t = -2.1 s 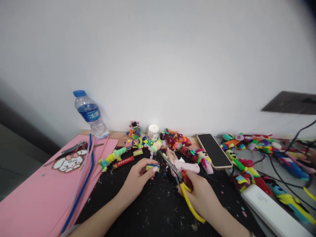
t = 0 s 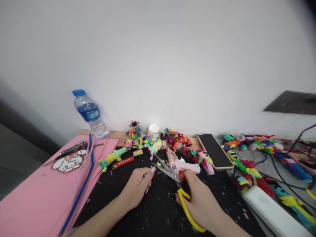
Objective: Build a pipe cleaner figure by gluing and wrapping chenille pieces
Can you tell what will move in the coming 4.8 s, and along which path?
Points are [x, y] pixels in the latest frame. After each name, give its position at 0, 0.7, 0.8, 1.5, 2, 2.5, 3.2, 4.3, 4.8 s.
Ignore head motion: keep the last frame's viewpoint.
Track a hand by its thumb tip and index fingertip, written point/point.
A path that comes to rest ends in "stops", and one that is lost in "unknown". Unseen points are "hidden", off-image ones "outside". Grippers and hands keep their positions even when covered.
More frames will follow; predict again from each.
small lilac, blue and yellow chenille piece: [146, 174] [153, 173] [152, 173] [154, 173] [154, 173] [155, 173] [155, 168] [156, 171] [156, 172]
left hand: [155, 168]/[148, 188] [158, 173]/[156, 184] [158, 174]/[156, 185] [159, 174]/[159, 183] [157, 175]/[155, 187] [160, 175]/[153, 188] [156, 169]/[157, 179] [159, 171]/[155, 185] [158, 172]/[154, 186]
right hand: [182, 194]/[182, 185] [181, 197]/[180, 186] [181, 200]/[179, 187] [181, 197]/[182, 186] [182, 198]/[182, 189] [179, 197]/[186, 195] [184, 196]/[184, 183] [178, 197]/[185, 197] [181, 198]/[182, 185]

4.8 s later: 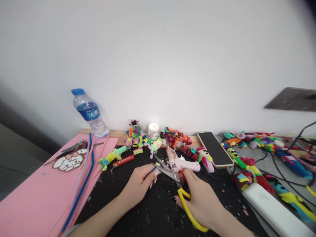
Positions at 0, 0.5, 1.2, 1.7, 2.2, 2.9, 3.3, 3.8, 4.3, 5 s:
left hand: [157, 171]/[154, 184] [157, 171]/[153, 184] [158, 170]/[154, 183] [156, 173]/[153, 186] [158, 170]/[155, 183] [158, 169]/[160, 170] [158, 173]/[160, 171] [160, 171]/[161, 173] [157, 167]/[158, 168] [158, 168]/[157, 172]
right hand: [180, 196]/[182, 183] [178, 195]/[183, 192] [182, 192]/[185, 182] [178, 195]/[185, 191] [182, 192]/[184, 183] [181, 194]/[182, 184] [180, 195]/[181, 183] [179, 193]/[185, 193] [180, 195]/[182, 183] [178, 193]/[185, 191]

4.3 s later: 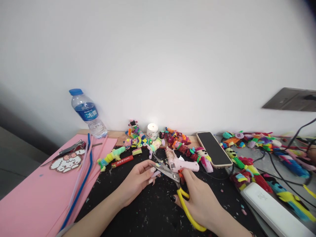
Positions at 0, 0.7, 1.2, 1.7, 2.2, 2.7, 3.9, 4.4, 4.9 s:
left hand: [156, 167]/[157, 168] [157, 168]/[156, 172] [156, 167]/[154, 170] [158, 170]/[155, 173] [157, 169]/[153, 169] [158, 172]/[152, 169] [158, 172]/[152, 168] [159, 175]/[149, 171] [158, 172]/[148, 171]
right hand: [180, 195]/[181, 184] [178, 193]/[184, 191] [181, 193]/[184, 181] [178, 193]/[183, 187] [181, 188]/[185, 181] [178, 191]/[182, 184] [182, 189]/[186, 182] [178, 194]/[181, 185] [179, 189]/[186, 188]

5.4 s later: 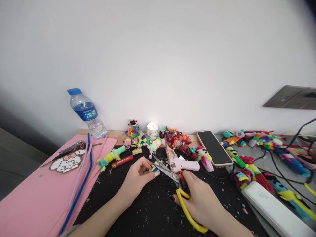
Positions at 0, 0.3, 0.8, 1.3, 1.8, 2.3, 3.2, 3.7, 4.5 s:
red and yellow scissors: [179, 182] [179, 185] [181, 179] [178, 185] [178, 185] [177, 183] [181, 179] [166, 190] [155, 208]
small lilac, blue and yellow chenille piece: [155, 169] [155, 169] [155, 167] [153, 171] [153, 171] [151, 171] [146, 156] [138, 152] [157, 170]
left hand: [158, 173]/[148, 171] [158, 174]/[147, 172] [158, 172]/[147, 173] [158, 175]/[146, 175] [159, 175]/[146, 175] [156, 174]/[146, 176] [148, 160]/[142, 157] [138, 152]/[136, 145] [158, 174]/[152, 171]
right hand: [177, 194]/[181, 183] [177, 192]/[184, 191] [181, 191]/[184, 182] [176, 196]/[181, 187] [178, 193]/[185, 194] [179, 195]/[181, 183] [181, 184]/[184, 180] [181, 201]/[173, 189] [179, 201]/[174, 199]

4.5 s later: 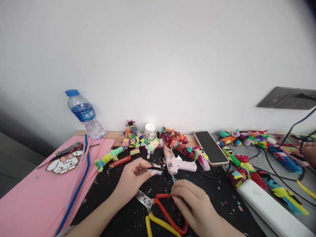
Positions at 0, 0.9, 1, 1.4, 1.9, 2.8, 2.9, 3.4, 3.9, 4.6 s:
small lilac, blue and yellow chenille piece: [155, 169] [171, 180] [171, 179] [172, 178] [171, 178] [168, 190] [169, 195] [145, 153] stops
long pink pipe cleaner: [87, 176] [87, 176] [87, 176] [95, 159] [102, 144] [165, 175] [169, 179] [230, 205] [236, 221] [204, 219]
left hand: [155, 173]/[150, 171] [140, 159]/[142, 155] [137, 158]/[139, 153] [115, 150]/[116, 144] [100, 149]/[104, 143] [164, 192]/[168, 190] [164, 198]/[170, 194] [141, 160]/[143, 153] [145, 164]/[148, 155] [163, 185]/[167, 186]
right hand: [176, 199]/[171, 197] [177, 186]/[172, 179] [177, 185]/[172, 179] [179, 184]/[174, 178] [179, 185]/[174, 178] [179, 189]/[173, 177] [183, 183]/[172, 174] [194, 164]/[187, 160] [190, 167]/[181, 163] [179, 187]/[171, 187]

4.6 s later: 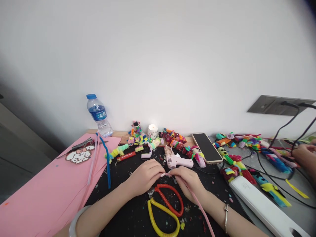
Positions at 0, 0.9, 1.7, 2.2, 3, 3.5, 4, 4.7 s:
long pink pipe cleaner: [195, 197] [192, 203] [189, 198] [187, 197] [215, 172] [187, 178] [197, 183] [146, 125]
left hand: [163, 173]/[167, 175] [161, 175]/[165, 177] [161, 169]/[163, 173] [159, 167]/[161, 172] [157, 150]/[156, 159] [155, 156]/[150, 166] [153, 157]/[154, 157] [154, 153]/[155, 160]
right hand: [177, 176]/[169, 175] [174, 178]/[168, 180] [172, 174]/[167, 176] [174, 176]/[166, 178] [166, 155]/[166, 161] [167, 160]/[169, 168] [166, 160]/[169, 170] [180, 155]/[175, 151]

